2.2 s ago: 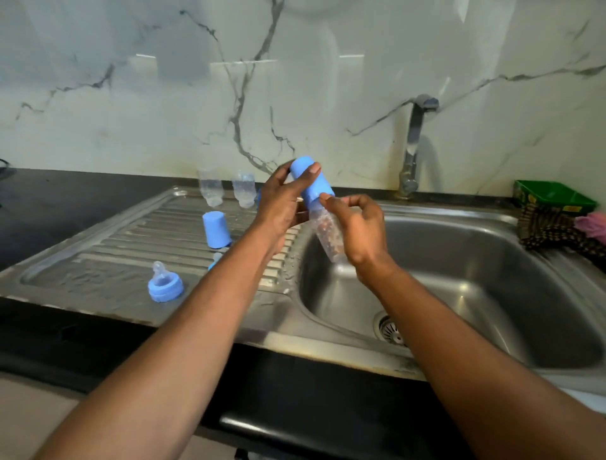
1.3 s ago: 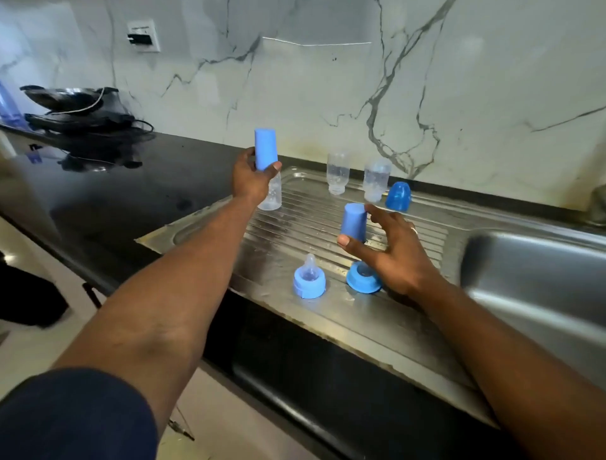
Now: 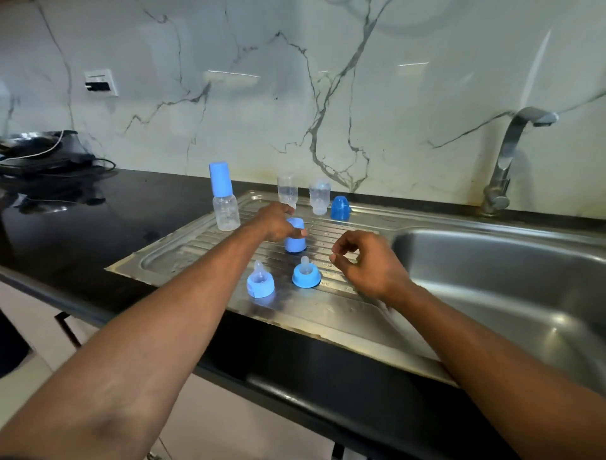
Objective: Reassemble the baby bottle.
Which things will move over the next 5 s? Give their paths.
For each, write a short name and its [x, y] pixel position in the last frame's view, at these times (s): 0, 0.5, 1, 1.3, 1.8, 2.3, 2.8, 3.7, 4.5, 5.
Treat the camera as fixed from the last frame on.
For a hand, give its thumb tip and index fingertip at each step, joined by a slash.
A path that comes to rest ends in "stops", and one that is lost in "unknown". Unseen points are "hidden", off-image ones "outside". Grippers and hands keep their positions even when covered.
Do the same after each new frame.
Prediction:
tall light blue bottle cap: [295, 235] [354, 229] [372, 249] [352, 260] [367, 235] [392, 236] [365, 238] outside [582, 290] [595, 296]
light blue collar with nipple: [260, 283] [260, 283] [260, 283] [261, 285] [343, 226] [380, 223] [353, 225] [601, 235] [563, 248] [566, 262]
plain clear bottle body: [288, 191] [288, 191] [288, 191] [288, 191] [288, 191] [288, 191] [290, 193] [503, 254] [499, 252] [512, 264]
left hand: [308, 233]/[290, 211] [366, 232]/[359, 221] [325, 272]/[316, 248] [277, 301]/[273, 267] [356, 236]/[337, 217] [299, 192]/[294, 185] [302, 184]/[272, 169] [521, 246]/[494, 240] [518, 250]/[489, 240] [542, 291]/[510, 249]
right hand: [332, 256]/[334, 255] [334, 250]/[361, 203] [349, 248]/[359, 261] [324, 267]/[343, 270] [329, 244]/[344, 203] [368, 233]/[379, 213] [345, 240]/[352, 215] [565, 237]/[579, 238] [554, 245]/[543, 243] [550, 245]/[538, 259]

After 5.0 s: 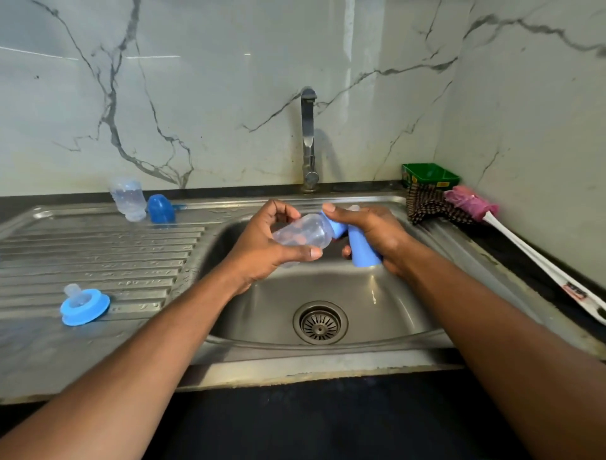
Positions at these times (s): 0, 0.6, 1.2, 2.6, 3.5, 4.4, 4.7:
tall light blue bottle cap: [363, 247] [361, 247] [354, 246] [345, 191] [30, 168] stops
light blue collar with nipple: [335, 223] [331, 215] [331, 206] [324, 210] hidden hidden hidden
plain clear bottle body: [302, 234] [303, 241] [313, 239] [305, 226] [40, 215] [48, 209] [48, 209]
left hand: [320, 254]/[298, 220] [319, 254]/[309, 224] [333, 263]/[321, 232] [343, 237]/[313, 229] [66, 254]/[50, 256] [63, 257]/[59, 239] [65, 257]/[64, 253]
right hand: [322, 210]/[324, 224] [325, 214]/[324, 214] [317, 212]/[320, 211] [322, 176]/[319, 195] [13, 202]/[41, 185] [47, 237]/[68, 237] [66, 326]/[51, 305]

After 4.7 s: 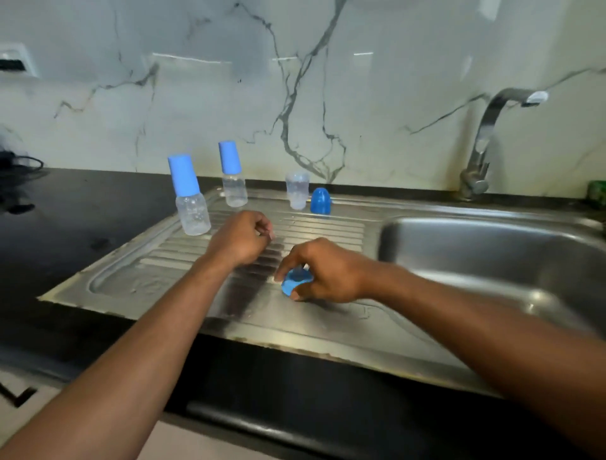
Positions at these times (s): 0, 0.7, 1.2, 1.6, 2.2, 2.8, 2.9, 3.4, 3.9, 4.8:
bright blue collar with nipple: [296, 280] [361, 223] [496, 220] outside [540, 261] [555, 255] [554, 255] [556, 249] [540, 262] [548, 247]
clear bottle body with colorful print: [297, 191] [296, 188] [391, 149] [451, 279] [471, 252] [498, 255] [496, 255] [491, 246] [484, 264] [495, 252]
left hand: [271, 235]/[273, 232] [314, 182]/[288, 168] [415, 119]/[401, 127] [474, 308]/[470, 268] [503, 249]/[470, 230] [537, 245]/[491, 234] [535, 244]/[491, 235] [535, 236]/[501, 235] [525, 243]/[509, 255] [540, 276]/[509, 235]
right hand: [292, 295]/[277, 275] [358, 225]/[352, 197] [491, 203]/[497, 199] outside [544, 281]/[537, 251] [562, 275]/[550, 248] [563, 278]/[549, 249] [567, 260]/[547, 244] [536, 283]/[535, 257] [565, 270]/[546, 244]

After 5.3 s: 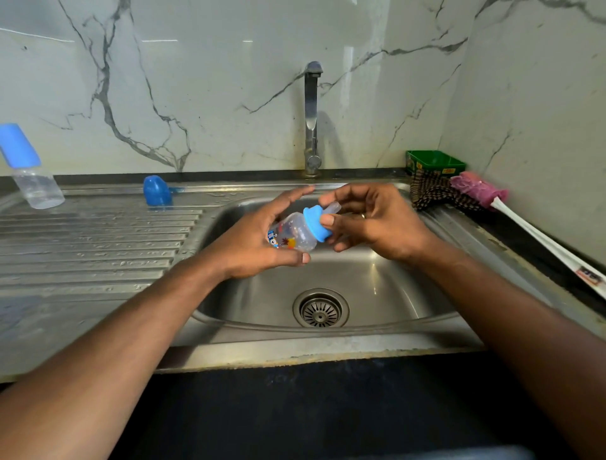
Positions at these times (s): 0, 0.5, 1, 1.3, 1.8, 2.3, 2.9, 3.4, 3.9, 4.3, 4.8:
bright blue collar with nipple: [317, 222] [309, 219] [311, 223] [310, 214] [305, 200] [263, 178] [260, 219] [274, 205] [279, 198] [283, 185] [278, 192]
clear bottle body with colorful print: [290, 234] [292, 228] [298, 239] [300, 234] [300, 236] [263, 211] [282, 238] [298, 223] [305, 208] [305, 217] [284, 225]
dark blue dome cap: [157, 191] [157, 191] [157, 191] [157, 191] [157, 191] [157, 191] [202, 183] [244, 176] [265, 189] [270, 174] [271, 175]
left hand: [310, 260]/[315, 191] [330, 232]/[304, 226] [340, 270]/[302, 205] [340, 265]/[300, 202] [330, 250]/[287, 192] [287, 232]/[241, 176] [180, 188]/[163, 168] [240, 163]/[233, 160] [269, 180]/[269, 172] [270, 171]/[272, 155] [268, 174]/[263, 168]
right hand: [321, 222]/[322, 205] [315, 209]/[329, 212] [304, 235]/[307, 217] [305, 218]/[314, 220] [302, 201]/[293, 211] [246, 207]/[244, 213] [256, 246]/[277, 227] [274, 223]/[287, 197] [279, 217]/[295, 196] [289, 189]/[295, 203] [268, 209]/[276, 200]

